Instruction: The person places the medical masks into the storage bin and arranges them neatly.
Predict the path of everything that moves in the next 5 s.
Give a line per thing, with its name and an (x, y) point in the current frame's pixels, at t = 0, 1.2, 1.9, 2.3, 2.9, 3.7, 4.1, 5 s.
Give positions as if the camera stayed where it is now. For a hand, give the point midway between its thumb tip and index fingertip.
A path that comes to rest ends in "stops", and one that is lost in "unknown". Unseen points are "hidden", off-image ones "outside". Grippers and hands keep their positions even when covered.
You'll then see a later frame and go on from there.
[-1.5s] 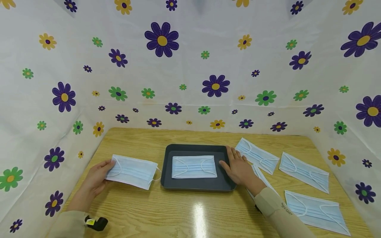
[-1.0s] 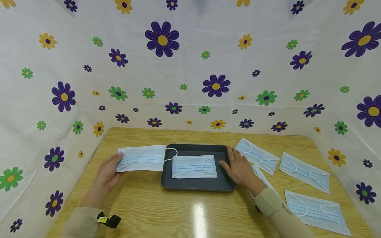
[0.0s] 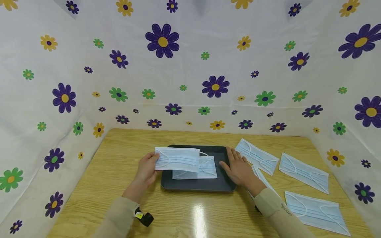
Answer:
light blue medical mask: (177, 159) (196, 164) stops
left hand: (162, 152) (181, 156) (177, 155) (180, 157) (187, 161) (215, 159) (210, 161) (204, 163)

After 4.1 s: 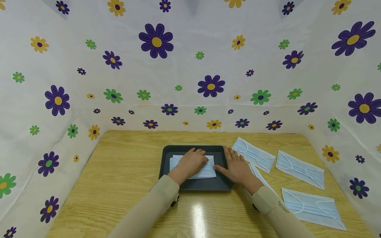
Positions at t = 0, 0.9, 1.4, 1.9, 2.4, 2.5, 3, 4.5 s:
left hand: (207, 161) (201, 163) (200, 161) (177, 144) (168, 151) stops

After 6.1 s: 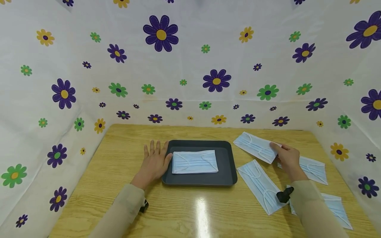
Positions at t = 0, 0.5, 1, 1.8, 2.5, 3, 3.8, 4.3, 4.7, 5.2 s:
light blue medical mask: (256, 147) (260, 145) (251, 142) (222, 152) (205, 156) (197, 158) (196, 159) stops
right hand: (273, 142) (276, 143) (264, 138) (232, 143) (215, 146) (208, 149) (206, 150) (205, 151) (208, 150) (213, 148)

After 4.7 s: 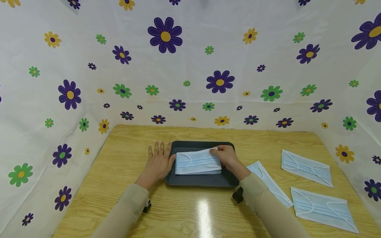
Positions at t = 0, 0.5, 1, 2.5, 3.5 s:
right hand: (211, 151) (216, 149) (217, 150) (234, 144) (292, 151)

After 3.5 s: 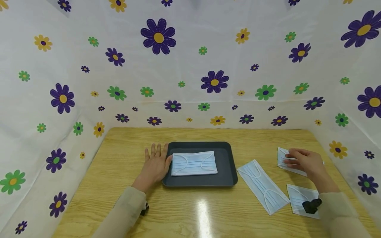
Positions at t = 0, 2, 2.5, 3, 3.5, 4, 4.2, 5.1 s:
light blue medical mask: (302, 165) hidden (297, 165) (296, 164) (297, 164) (293, 162) (292, 160) (272, 153)

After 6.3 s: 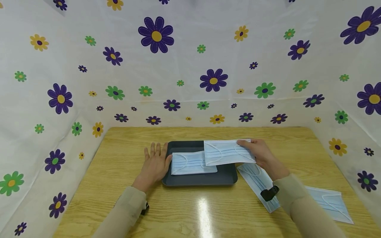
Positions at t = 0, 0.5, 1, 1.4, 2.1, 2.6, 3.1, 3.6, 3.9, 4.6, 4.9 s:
light blue medical mask: (229, 152) (214, 154) (204, 156) (198, 159) (194, 160) stops
right hand: (237, 141) (223, 144) (214, 147) (207, 149) (204, 150) (204, 151) (204, 151) (203, 150) (203, 149) (213, 146) (215, 145)

